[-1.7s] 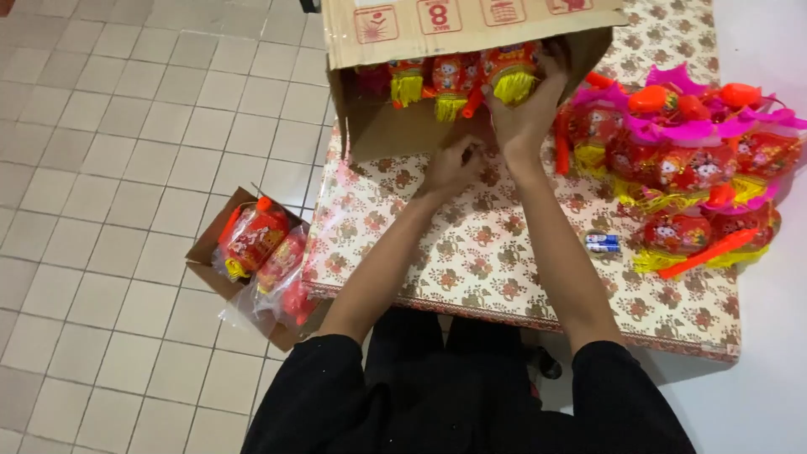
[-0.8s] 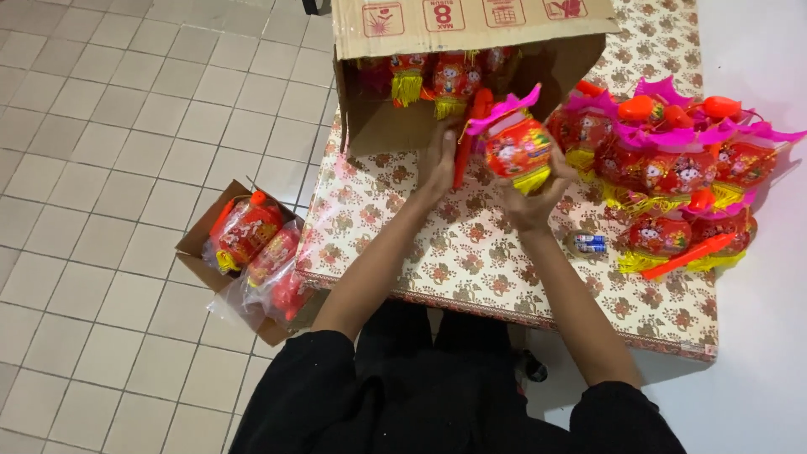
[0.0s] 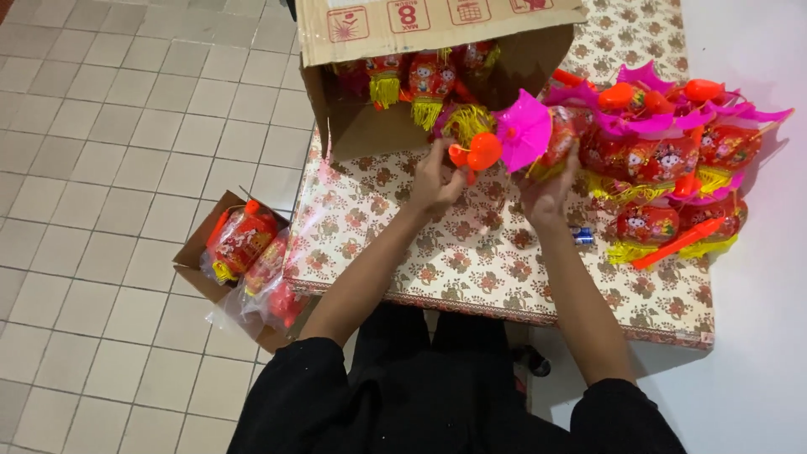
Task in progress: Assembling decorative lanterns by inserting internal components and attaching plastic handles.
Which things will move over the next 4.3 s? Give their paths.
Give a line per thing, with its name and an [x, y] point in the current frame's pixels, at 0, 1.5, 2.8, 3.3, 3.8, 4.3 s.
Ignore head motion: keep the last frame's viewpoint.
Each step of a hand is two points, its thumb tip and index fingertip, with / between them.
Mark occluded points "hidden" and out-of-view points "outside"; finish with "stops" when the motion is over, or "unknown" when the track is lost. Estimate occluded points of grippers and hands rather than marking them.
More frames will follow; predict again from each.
red lantern with pink top and yellow tassel: [545, 135] [530, 174] [519, 168] [526, 150] stops
orange plastic lantern handle: [462, 158] [471, 153] [484, 174] stops
left hand: [468, 177]/[466, 157] [485, 164]/[483, 155] [483, 178]/[483, 162] [482, 185]/[476, 170] stops
right hand: [593, 141]/[552, 132] [553, 157]/[539, 156] [505, 170]/[505, 158] [486, 185]/[492, 169] [485, 182]/[493, 165] [487, 179]/[492, 161]

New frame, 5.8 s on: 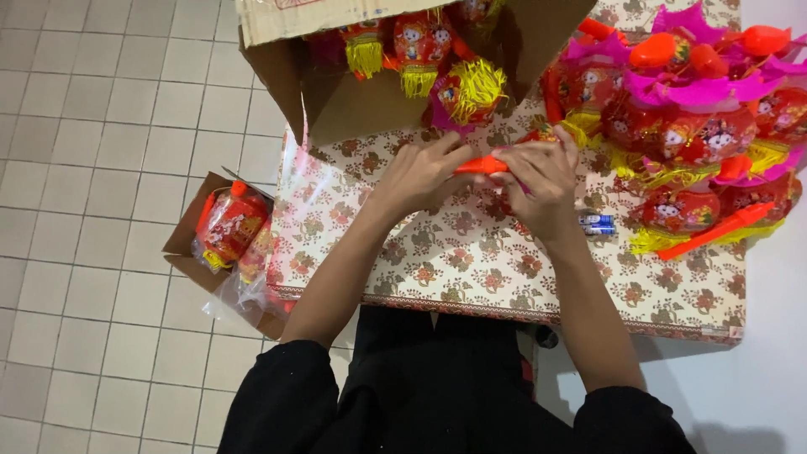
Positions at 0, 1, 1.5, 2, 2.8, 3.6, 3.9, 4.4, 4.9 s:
red lantern with pink top and yellow tassel: [530, 154] [518, 174] [559, 192] [525, 202] stops
orange plastic lantern handle: [477, 165] [462, 169] [476, 167] [495, 183] [498, 186] [431, 163] [453, 172] [468, 165] [477, 167]
pair of blue and white batteries: [598, 224] [598, 224] [598, 224] [598, 224] [605, 224] [465, 171] [488, 176] [493, 171] [496, 176]
left hand: [476, 182]/[471, 160] [467, 159]/[471, 165] [485, 191]/[491, 165] [507, 204]/[510, 182] [506, 207]/[514, 187] [467, 172]/[469, 159] [484, 172]/[481, 158] [480, 185]/[492, 148] [485, 176]/[499, 146]
right hand: [488, 174]/[495, 153] [504, 176]/[508, 158] [474, 220]/[478, 212] [629, 228]/[623, 219] [609, 222]/[624, 215] [467, 173]/[473, 138] [478, 177]/[482, 158] [504, 176]/[508, 162] [491, 172]/[492, 162]

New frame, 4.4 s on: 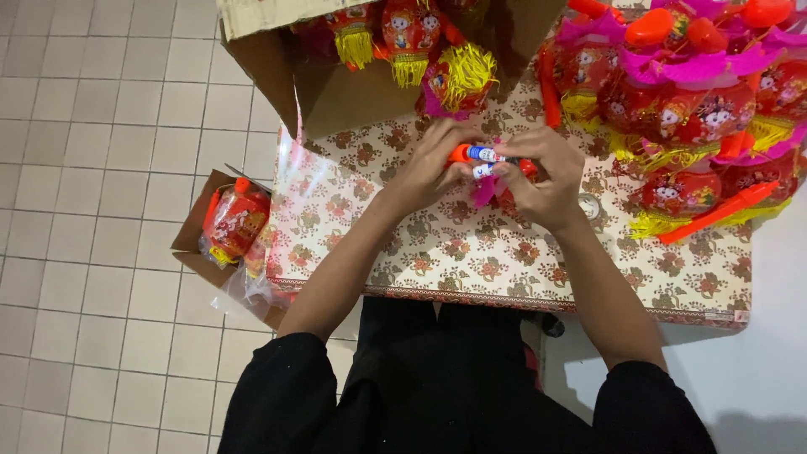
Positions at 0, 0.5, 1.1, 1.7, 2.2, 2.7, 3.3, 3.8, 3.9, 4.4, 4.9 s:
red lantern with pink top and yellow tassel: [509, 182] [509, 182] [509, 182] [509, 182] [509, 182] [509, 182] [509, 182] [512, 199] [507, 186] stops
orange plastic lantern handle: [459, 155] [468, 156] [470, 158] [473, 155] [467, 151] [444, 131] [405, 119] [420, 125] [434, 133] [461, 147] [465, 150]
pair of blue and white batteries: [483, 160] [486, 165] [506, 158] [508, 156] [492, 154] [453, 127] [417, 105] [435, 113] [449, 122] [474, 144] hidden
left hand: [471, 175]/[483, 137] [476, 165]/[490, 134] [478, 168]/[491, 139] [480, 165]/[489, 134] [479, 162]/[483, 128] [455, 135]/[456, 101] [424, 118]/[425, 93] [440, 129]/[444, 104] [453, 141]/[454, 118] [470, 157]/[475, 137] [471, 159]/[475, 143]
right hand: [494, 165]/[498, 150] [481, 161]/[482, 150] [508, 167]/[537, 165] [481, 162]/[503, 160] [480, 161]/[492, 142] [459, 176]/[450, 160] [444, 211]/[420, 187] [449, 185]/[459, 168] [483, 168]/[511, 152] [492, 154]/[493, 130] [488, 159]/[485, 143]

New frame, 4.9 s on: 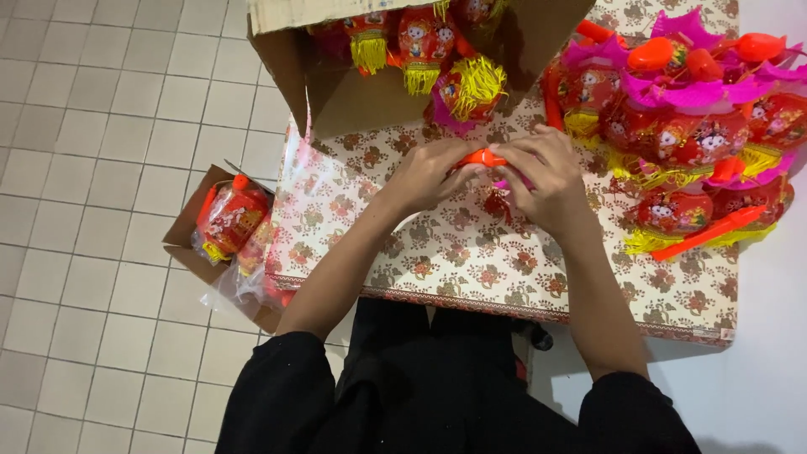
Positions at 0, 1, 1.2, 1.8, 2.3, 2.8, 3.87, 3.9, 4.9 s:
red lantern with pink top and yellow tassel: [520, 192] [549, 187] [547, 187] [545, 186] [537, 186] [537, 184] [534, 184] [534, 184] [547, 181]
orange plastic lantern handle: [474, 158] [479, 159] [483, 158] [480, 154] [475, 152] [478, 152] [484, 160] [484, 161] [490, 161]
left hand: [479, 168]/[484, 152] [471, 169]/[477, 151] [473, 166]/[480, 150] [477, 165]/[475, 147] [477, 160]/[461, 149] [473, 163]/[474, 147] [472, 168]/[466, 156] [472, 167]/[464, 157] [489, 171]/[489, 132]
right hand: [496, 168]/[494, 152] [490, 171]/[493, 149] [491, 168]/[496, 150] [494, 164]/[498, 144] [500, 164]/[502, 144] [503, 162]/[506, 141] [499, 165]/[511, 151] [499, 164]/[512, 152] [517, 152]/[520, 152]

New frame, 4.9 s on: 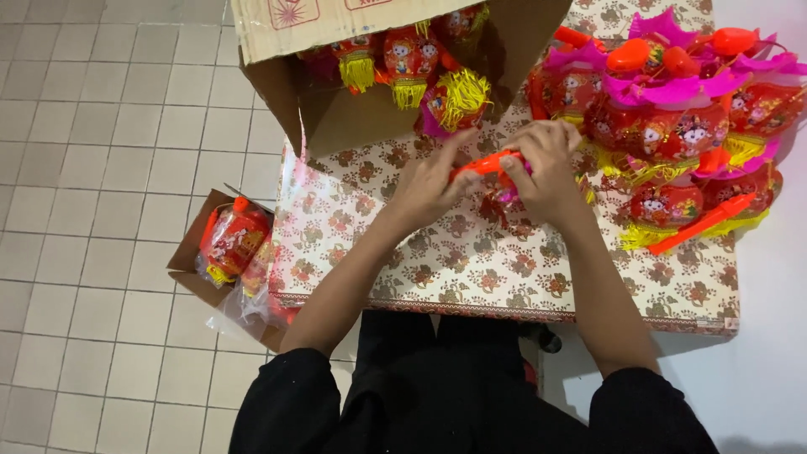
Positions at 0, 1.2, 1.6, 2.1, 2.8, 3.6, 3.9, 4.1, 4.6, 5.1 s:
red lantern with pink top and yellow tassel: [536, 183] [546, 137] [546, 133] [536, 149] [518, 158] [503, 162] [512, 157] stops
orange plastic lantern handle: [480, 166] [442, 128] [445, 131] [447, 129] [462, 165] [474, 173] [477, 163] [473, 163] [471, 161] [475, 171]
left hand: [478, 176]/[477, 138] [435, 138]/[452, 129] [439, 139]/[453, 121] [439, 138]/[453, 150] [461, 148]/[476, 140] [466, 157]/[469, 135] [465, 156]/[467, 136] [467, 150]/[476, 134] [467, 152]/[474, 146] [470, 151]/[485, 131]
right hand: [506, 156]/[509, 156] [537, 161]/[584, 96] [530, 161]/[581, 92] [523, 183]/[546, 116] [514, 181]/[528, 126] [480, 172]/[493, 153] [470, 171]/[489, 158] [464, 175]/[480, 161] [464, 177]/[477, 168] [491, 167]/[482, 201]

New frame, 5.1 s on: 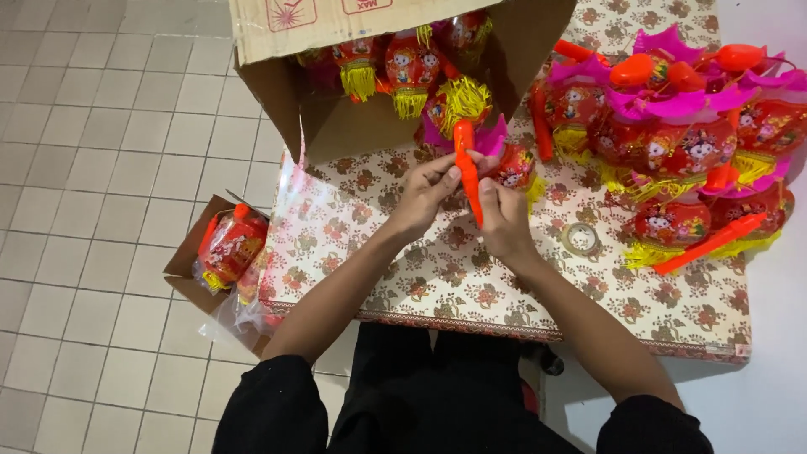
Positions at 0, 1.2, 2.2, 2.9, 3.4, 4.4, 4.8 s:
left hand: [465, 163]/[481, 143] [473, 172]/[466, 155] [462, 162]/[463, 140] [466, 173]/[473, 149] [466, 167]/[467, 146] [468, 174]/[464, 154] [469, 172]/[462, 155]
right hand: [487, 181]/[477, 215] [468, 187]/[459, 200] [475, 179]/[465, 175] [461, 197]/[466, 194] [480, 176]/[461, 196] [478, 179]/[461, 184] [463, 194]/[480, 187]

